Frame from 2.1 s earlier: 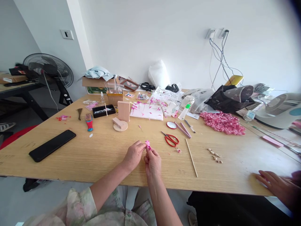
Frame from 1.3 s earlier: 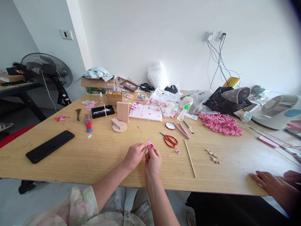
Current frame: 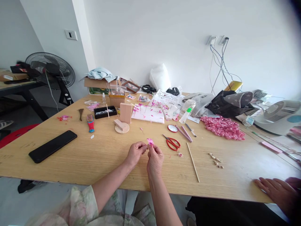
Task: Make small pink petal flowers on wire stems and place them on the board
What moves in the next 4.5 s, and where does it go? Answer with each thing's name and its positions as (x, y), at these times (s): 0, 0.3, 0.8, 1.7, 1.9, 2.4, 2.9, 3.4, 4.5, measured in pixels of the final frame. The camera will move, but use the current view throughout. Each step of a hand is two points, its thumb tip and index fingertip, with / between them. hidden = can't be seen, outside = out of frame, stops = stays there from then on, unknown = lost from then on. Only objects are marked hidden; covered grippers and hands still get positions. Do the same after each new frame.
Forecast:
left hand: (150, 146)/(146, 152) (148, 145)/(147, 150) (148, 143)/(147, 147) (144, 142)/(144, 143) (153, 145)/(150, 145) (150, 146)/(147, 152) (150, 144)/(148, 147) stops

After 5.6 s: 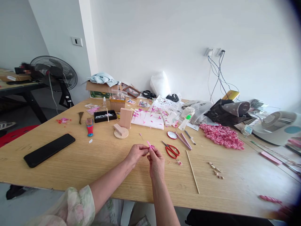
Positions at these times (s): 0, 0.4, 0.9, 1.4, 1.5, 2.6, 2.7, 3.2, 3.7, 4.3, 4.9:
pink petal flower on wire stem: (151, 146) (149, 145) (149, 145) (148, 145) (147, 144) (145, 142) (144, 142) (143, 142) (141, 142) (146, 143) (142, 142)
left hand: (153, 150)/(151, 152) (151, 150)/(147, 152) (150, 151)/(146, 152) (150, 150)/(144, 152) (150, 149)/(144, 152) (146, 146)/(146, 148) (146, 146)/(146, 149) (145, 147)/(145, 147) (145, 146)/(142, 147) (142, 147)/(145, 149) (146, 147)/(144, 147)
right hand: (150, 149)/(150, 148) (151, 150)/(151, 150) (150, 151)/(151, 152) (147, 152)/(147, 152) (147, 152)/(147, 152) (144, 152)/(145, 151) (144, 151)/(144, 151) (144, 152)/(143, 151) (141, 150)/(139, 150) (144, 151)/(143, 152) (143, 151)/(140, 152)

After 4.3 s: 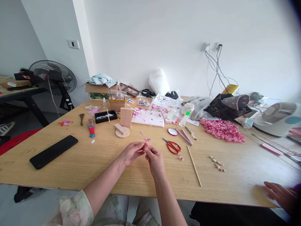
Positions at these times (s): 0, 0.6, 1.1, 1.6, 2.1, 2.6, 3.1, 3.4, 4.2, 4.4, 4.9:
pink petal flower on wire stem: (147, 141) (143, 139) (144, 139) (144, 139) (145, 139) (145, 139) (146, 138) (146, 138) (139, 138) (136, 139) (134, 140)
left hand: (144, 144)/(146, 146) (147, 144)/(145, 144) (146, 145)/(146, 148) (145, 144)/(146, 145) (146, 146)/(143, 149) (146, 145)/(143, 146) (146, 144)/(145, 145) (147, 145)/(147, 148) (141, 144)/(139, 146) (137, 144)/(136, 146) (136, 146)/(135, 147)
right hand: (145, 148)/(144, 149) (144, 148)/(142, 149) (145, 148)/(143, 150) (145, 148)/(143, 150) (145, 148)/(143, 150) (143, 147)/(143, 148) (145, 148)/(144, 149) (145, 148)/(144, 150) (156, 150)/(154, 149) (172, 147)/(170, 146) (175, 143)/(175, 144)

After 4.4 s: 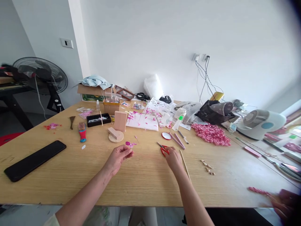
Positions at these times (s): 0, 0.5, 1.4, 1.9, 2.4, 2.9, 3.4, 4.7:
pink petal flower on wire stem: (130, 144) (128, 146) (128, 144) (129, 145) (124, 144) (113, 138) (126, 141) (137, 135)
red-handled scissors: (165, 149) (165, 148) (139, 174) (139, 170) (139, 171) (139, 179) (164, 149) (166, 149)
left hand: (132, 150)/(130, 152) (130, 152)/(129, 153) (131, 150)/(130, 151) (132, 152)/(131, 154) (128, 150)/(126, 152) (116, 143)/(115, 144) (129, 146)/(128, 147) (137, 139)/(135, 142)
right hand: (165, 152)/(164, 151) (168, 147)/(169, 149) (136, 168)/(133, 174) (136, 163)/(136, 171) (139, 164)/(137, 174) (136, 176)/(133, 182) (166, 148)/(167, 152) (134, 138)/(135, 138)

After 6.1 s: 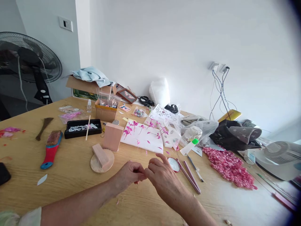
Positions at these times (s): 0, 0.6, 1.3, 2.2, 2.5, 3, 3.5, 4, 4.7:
left hand: (148, 176)/(144, 180) (150, 165)/(147, 168) (147, 160)/(144, 162) (151, 155)/(148, 159) (152, 155)/(148, 158) (142, 165)/(143, 164) (133, 157)/(135, 157) (130, 155)/(134, 154) (130, 154)/(134, 155)
right hand: (150, 174)/(148, 178) (151, 163)/(154, 170) (154, 156)/(157, 161) (154, 155)/(156, 160) (156, 153)/(158, 159) (169, 141)/(168, 145) (166, 133)/(165, 136) (159, 132)/(158, 134) (157, 133)/(155, 135)

